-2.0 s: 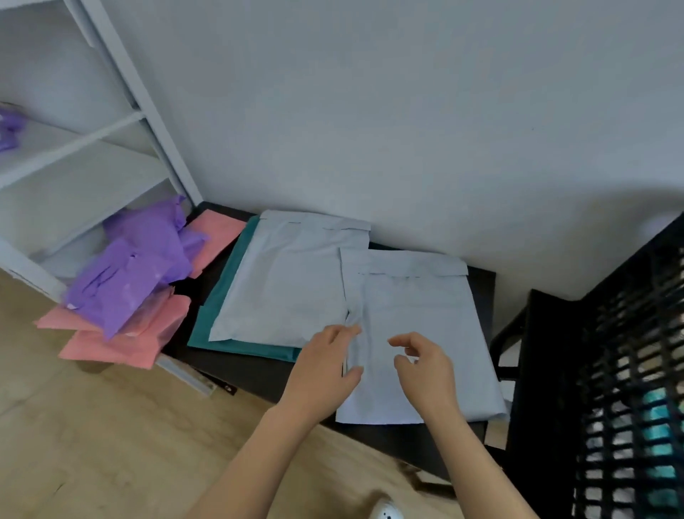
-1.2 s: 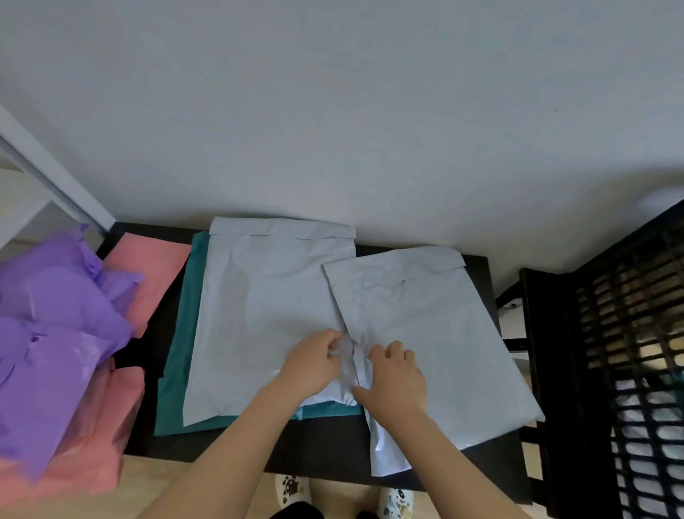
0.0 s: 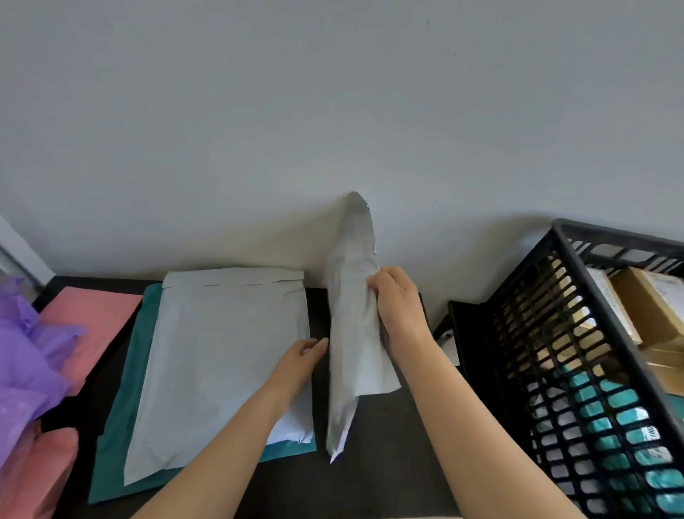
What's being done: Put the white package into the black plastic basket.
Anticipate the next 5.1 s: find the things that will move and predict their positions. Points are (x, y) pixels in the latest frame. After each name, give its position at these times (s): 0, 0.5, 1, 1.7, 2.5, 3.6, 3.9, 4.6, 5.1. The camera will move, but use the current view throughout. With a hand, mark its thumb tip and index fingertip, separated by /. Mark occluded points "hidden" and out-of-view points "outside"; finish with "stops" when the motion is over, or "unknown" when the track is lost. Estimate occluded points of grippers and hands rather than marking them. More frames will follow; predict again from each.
white package with yellow-marked label: (356, 321) (362, 318) (339, 364) (342, 376) (344, 374) (348, 324) (349, 324) (355, 327) (378, 310)
left hand: (327, 339)/(324, 342) (294, 324)/(296, 326) (281, 351)/(282, 365) (278, 364)/(285, 378) (276, 365)/(286, 370) (274, 320)/(284, 331) (272, 316)/(282, 325) (277, 314)/(285, 315) (305, 287)/(314, 295)
right hand: (370, 279)/(373, 288) (437, 303)/(427, 304) (383, 387)/(390, 349) (354, 426)/(341, 372) (355, 423)/(339, 370) (427, 328)/(456, 307) (432, 325)/(461, 307) (433, 337)/(464, 319) (424, 329)/(431, 331)

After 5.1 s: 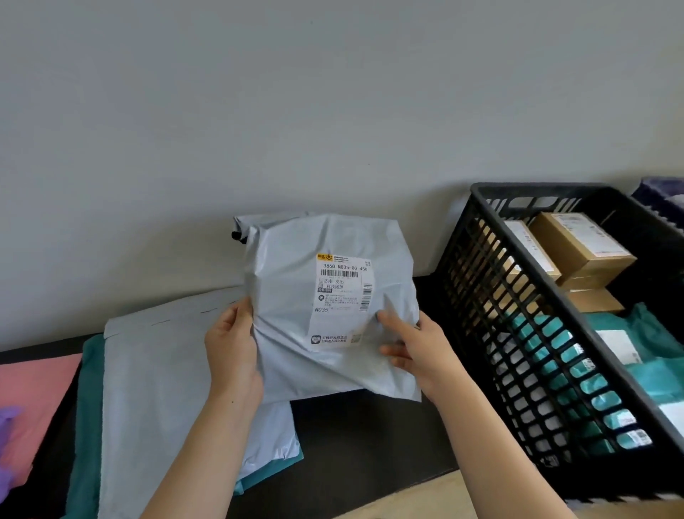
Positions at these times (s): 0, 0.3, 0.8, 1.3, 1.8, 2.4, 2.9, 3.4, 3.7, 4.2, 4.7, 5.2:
white package with yellow-marked label: (331, 305) (373, 252) (593, 159) outside outside outside outside outside (668, 381) (683, 383) (639, 381) outside
left hand: (253, 300)/(262, 306) (288, 269)/(289, 253) (410, 244)/(401, 203) (641, 253)/(618, 194) outside/(683, 210) outside/(654, 277) outside/(638, 321) (572, 393)/(556, 332) (548, 370)/(525, 343) (623, 414)/(584, 317) (572, 402)/(552, 317) (638, 357)/(597, 319)
right hand: (376, 311)/(384, 312) (452, 256)/(446, 257) (659, 136)/(634, 163) outside outside (666, 275)/(670, 292) (681, 346)/(639, 290) outside/(633, 338) outside/(627, 334) (673, 413)/(623, 320) (644, 414)/(598, 323) (647, 358)/(608, 314)

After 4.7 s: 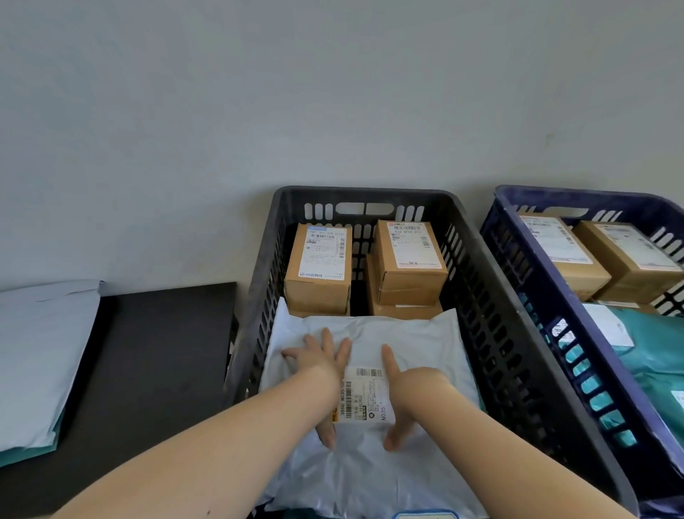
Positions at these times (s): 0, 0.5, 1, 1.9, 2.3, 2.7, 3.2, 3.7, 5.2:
white package with yellow-marked label: (366, 407) (372, 404) (392, 368) stops
white package with barcode label: (34, 364) (34, 364) (34, 364) (34, 364) (32, 375) (33, 376) (95, 342) (56, 315) (94, 327)
left hand: (324, 425)/(346, 331) (352, 377)/(346, 333) (180, 281)/(191, 254) outside outside outside outside outside outside
right hand: (388, 448)/(383, 341) (377, 380)/(372, 329) (246, 275)/(236, 241) outside/(5, 352) (17, 404)/(59, 371) (28, 375)/(44, 374) (65, 308)/(64, 312) outside (79, 313)/(95, 320)

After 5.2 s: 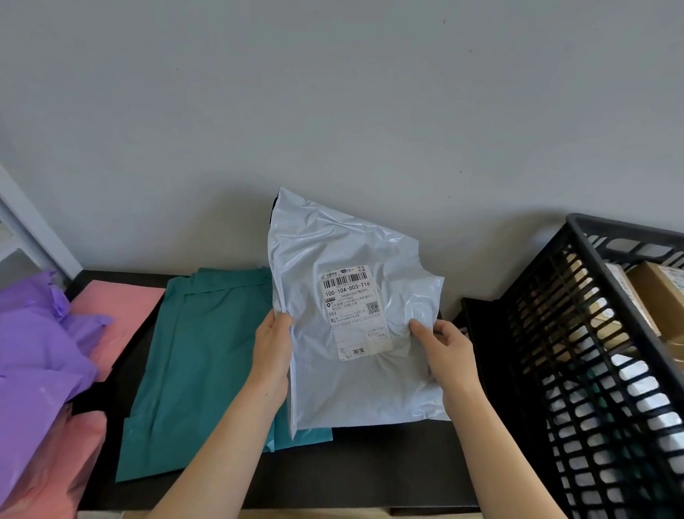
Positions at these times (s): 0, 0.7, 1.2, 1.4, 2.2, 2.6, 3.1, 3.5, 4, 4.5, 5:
white package with barcode label: (353, 321) (357, 320) (363, 327) (363, 326) (369, 330) (367, 333) (365, 331) (374, 307) (522, 261) outside outside
left hand: (291, 319)/(303, 319) (291, 318)/(300, 319) (303, 310)/(308, 307) (307, 307)/(306, 301) (305, 307)/(310, 315) (304, 305)/(307, 315) (297, 302)/(305, 312) (302, 276)/(305, 304) (407, 248)/(412, 270) outside outside
right hand: (412, 318)/(415, 326) (414, 312)/(423, 321) (424, 305)/(432, 298) (424, 307)/(432, 298) (429, 311)/(438, 308) (431, 313)/(439, 310) (425, 318)/(430, 317) (422, 331)/(424, 323) (582, 282)/(586, 270) outside outside

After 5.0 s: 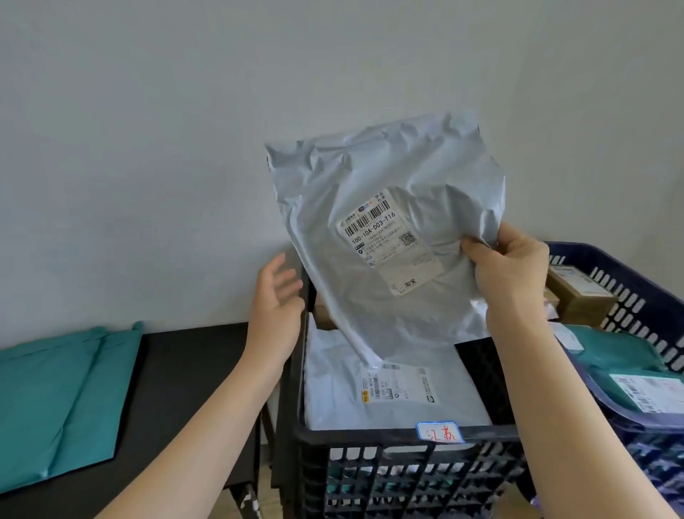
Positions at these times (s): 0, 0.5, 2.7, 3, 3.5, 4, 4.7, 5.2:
white package with barcode label: (393, 238) (400, 285) (381, 387) (381, 386) (381, 401) (383, 403) (386, 390) (378, 370)
left hand: (297, 295)/(288, 252) (315, 282)/(304, 245) (337, 416)/(342, 378) (360, 392)/(357, 341) (362, 427)/(371, 349) (356, 424)/(366, 352) (368, 387)/(367, 344) (321, 299)/(328, 284)
right hand: (467, 241)/(467, 247) (474, 300)/(459, 296) (430, 428)/(408, 356) (418, 407)/(405, 355) (418, 424)/(399, 351) (417, 428)/(399, 352) (412, 390)/(398, 347) (372, 300)/(353, 284)

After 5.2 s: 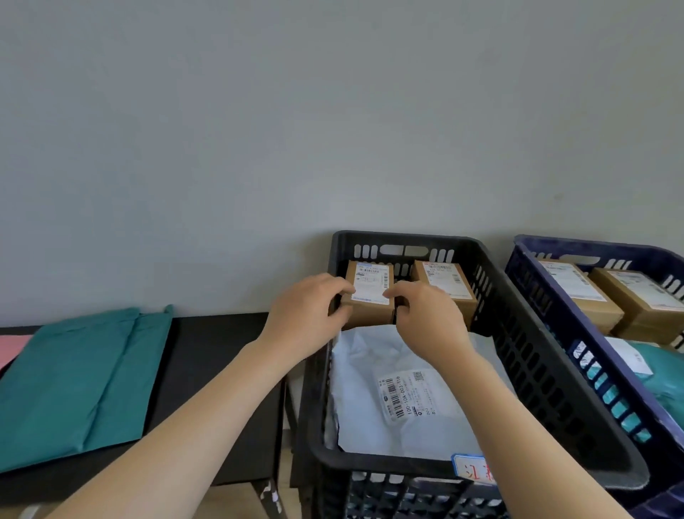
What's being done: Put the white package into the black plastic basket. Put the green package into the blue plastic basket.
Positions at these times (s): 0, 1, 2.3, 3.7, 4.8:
green package: (59, 380) (59, 380) (95, 358) (117, 375) (162, 369)
left hand: (349, 301)/(356, 285) (101, 376)/(108, 358) (50, 352)/(49, 341) (109, 402)/(102, 372) (116, 393)/(121, 388)
right hand: (405, 305)/(384, 285) (158, 338)/(139, 335) (126, 361)/(147, 361) (153, 402)/(151, 401) (176, 364)/(176, 357)

